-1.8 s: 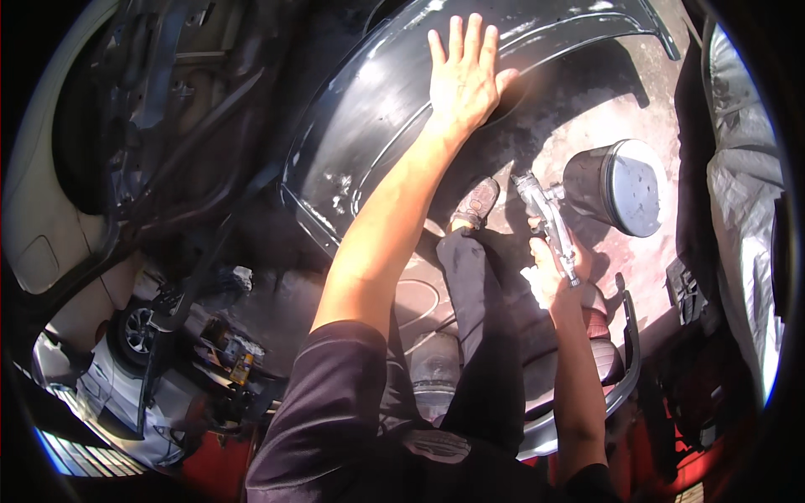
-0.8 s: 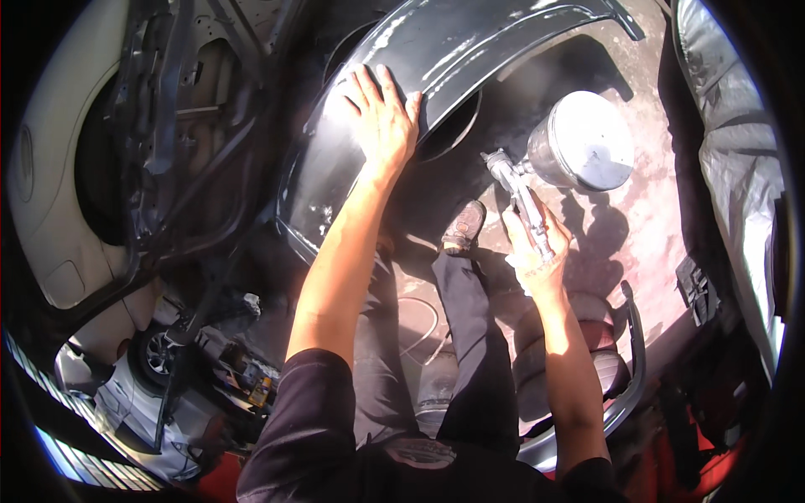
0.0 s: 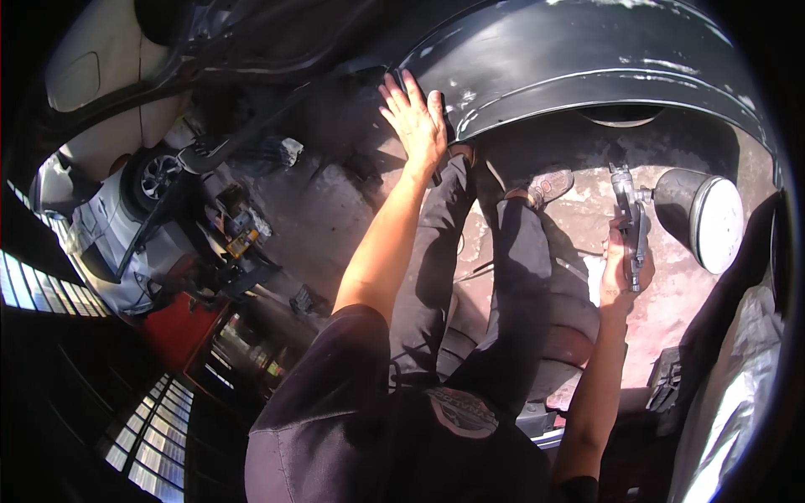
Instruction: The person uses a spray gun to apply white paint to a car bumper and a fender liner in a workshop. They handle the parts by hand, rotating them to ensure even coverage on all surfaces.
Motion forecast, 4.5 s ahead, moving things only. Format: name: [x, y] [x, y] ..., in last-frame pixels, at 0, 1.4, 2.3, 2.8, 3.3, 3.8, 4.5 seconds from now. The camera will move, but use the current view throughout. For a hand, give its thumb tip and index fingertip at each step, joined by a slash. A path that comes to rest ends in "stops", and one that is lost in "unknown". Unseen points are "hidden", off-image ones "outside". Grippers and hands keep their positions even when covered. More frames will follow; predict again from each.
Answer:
metal spray gun with paint cup: [642, 207] [674, 263] [706, 221] [731, 214] [742, 232] [750, 249] [744, 271]
left hand: [436, 93]/[403, 72] [609, 123]/[637, 98] [649, 45]/outside unknown
right hand: [611, 230]/[614, 223] [642, 277]/[672, 263] [683, 231]/[696, 221] [707, 225]/[723, 214] [723, 238]/[736, 231] [736, 252]/[746, 247] [730, 271]/[741, 270]

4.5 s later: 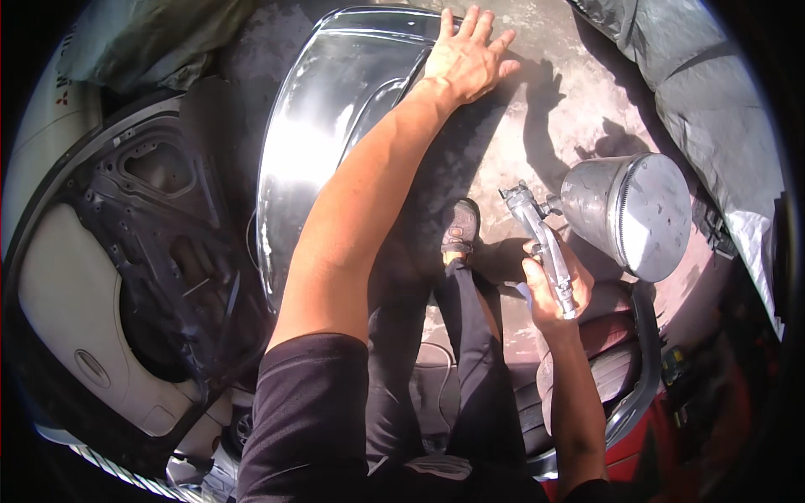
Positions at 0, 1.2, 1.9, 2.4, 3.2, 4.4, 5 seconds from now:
metal spray gun with paint cup: [553, 220] [420, 267] [369, 304] [369, 326] [418, 291] [453, 229] [443, 237]
curved dark gray car body panel: [321, 132] [321, 132] [321, 132] [321, 132] [321, 132] [321, 132] [343, 190]
left hand: [514, 65]/[509, 24] [311, 276]/[284, 283] [335, 322]/[319, 330] [365, 348]/[355, 357] [395, 328]/[357, 326] [372, 201]/[350, 159] [293, 208]/[285, 223]
right hand: [523, 261]/[543, 231] [426, 305]/[420, 282] [389, 329]/[371, 309] [390, 341]/[372, 331] [427, 317]/[414, 297] [451, 269]/[456, 243] [444, 276]/[442, 251]

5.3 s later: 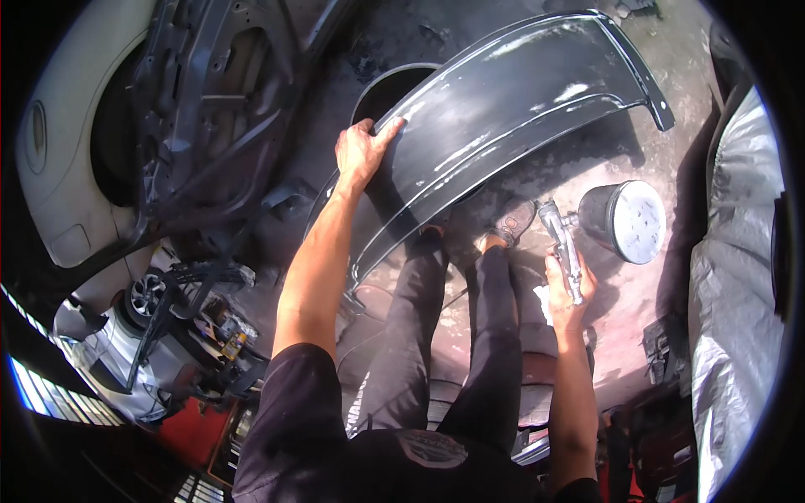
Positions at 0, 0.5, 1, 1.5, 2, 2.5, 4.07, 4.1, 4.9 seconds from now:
metal spray gun with paint cup: [572, 228] [552, 226] [526, 231] [522, 228] [526, 240] [521, 242] [486, 183] [484, 182] [506, 191]
curved dark gray car body panel: [453, 132] [470, 135] [468, 167] [442, 152] [435, 137] [386, 96] stops
large black bucket: [415, 119] [415, 119] [415, 119] [415, 119] [415, 119] [380, 110] [335, 114] stops
left hand: [404, 123]/[378, 135] [406, 146]/[390, 134] [424, 192]/[403, 182] [412, 173]/[392, 162] [371, 135]/[357, 128] [325, 122]/[324, 102] [426, 127]/[417, 83] [426, 129]/[420, 87] [375, 149]/[360, 87]
right hand: [548, 260]/[560, 239] [534, 259]/[534, 246] [501, 271]/[511, 243] [497, 270]/[508, 242] [501, 277]/[512, 251] [501, 280]/[506, 267] [486, 224]/[498, 195] [482, 225]/[492, 196] [504, 229]/[511, 206]

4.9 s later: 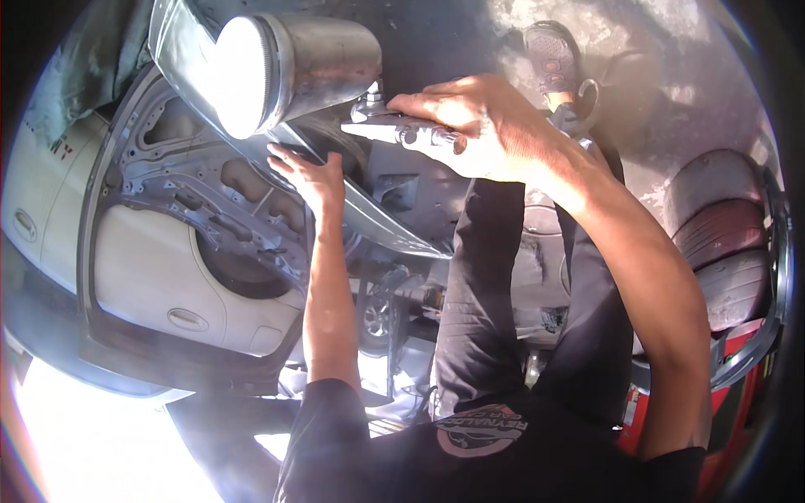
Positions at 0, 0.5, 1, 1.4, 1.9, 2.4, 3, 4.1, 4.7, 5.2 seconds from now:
metal spray gun with paint cup: [365, 111] [366, 124] [372, 96] [370, 105] [348, 148] [324, 150] [300, 92] outside [345, 150] [365, 208]
left hand: [332, 155]/[270, 147] [324, 163]/[266, 152] [304, 34]/[238, 40] [378, 143]/[326, 156] [370, 164]/[341, 179] [322, 122]/[297, 135] [282, 15]/[236, 21] unknown
right hand: [424, 135]/[402, 107] [418, 153]/[399, 122] [400, 139]/[383, 106] [401, 154]/[383, 116] [382, 184]/[358, 151] [372, 186]/[347, 160] [354, 146]/[336, 107] outside [385, 184]/[356, 158] [403, 231]/[375, 215]

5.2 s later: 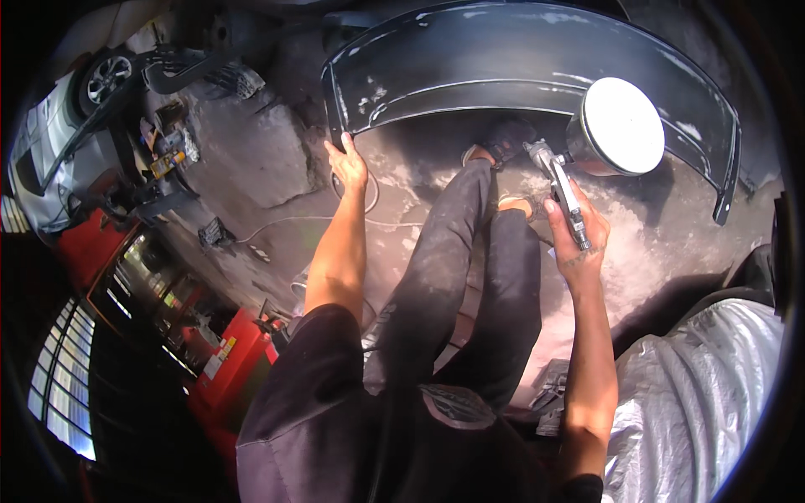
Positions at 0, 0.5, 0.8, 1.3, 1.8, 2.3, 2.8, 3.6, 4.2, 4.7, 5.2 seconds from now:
metal spray gun with paint cup: [569, 166] [542, 210] [672, 306] [597, 292] [655, 325] [621, 294] [676, 344] [687, 363] [691, 351] [750, 287] [753, 310]
left hand: [345, 134]/[324, 140] [439, 238]/[432, 213] [484, 315]/[491, 295] [532, 332]/[542, 326] [575, 325]/[581, 326] [550, 337]/[560, 333] [559, 313]/[563, 299] [409, 303]/[428, 253] [409, 296]/[430, 251] [410, 292]/[429, 249] [417, 283]/[429, 245]
right hand: [549, 208]/[562, 177] [526, 248]/[539, 225] [637, 311]/[632, 310] [567, 315]/[580, 300] [624, 326]/[633, 319] [572, 321]/[589, 307] [657, 339]/[660, 334] [674, 356]/[672, 350] [680, 343]/[674, 335] [734, 280]/[720, 279] [742, 305]/[733, 303]

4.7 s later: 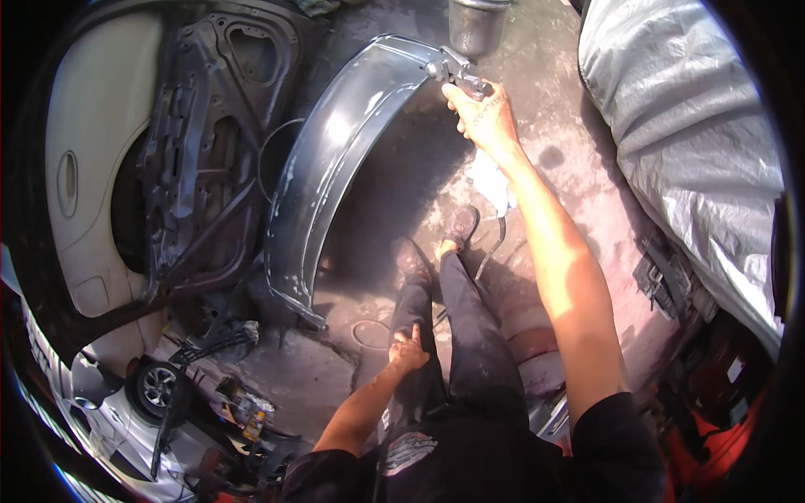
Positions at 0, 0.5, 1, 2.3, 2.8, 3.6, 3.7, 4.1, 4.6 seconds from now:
metal spray gun with paint cup: [463, 59] [523, 34] outside outside [531, 27] [532, 26] [512, 14] outside [520, 28]
left hand: [428, 356]/[413, 323] [423, 346]/[409, 321] [572, 297]/[524, 277] [587, 273]/[541, 244] stops
right hand: [447, 86]/[456, 100] [512, 55]/[520, 63] outside/[488, 2] [503, 2]/[515, 16] [543, 39]/[545, 45] [548, 41]/[545, 43] [525, 28]/[525, 33] [472, 7]/[473, 12] [532, 45]/[529, 48]

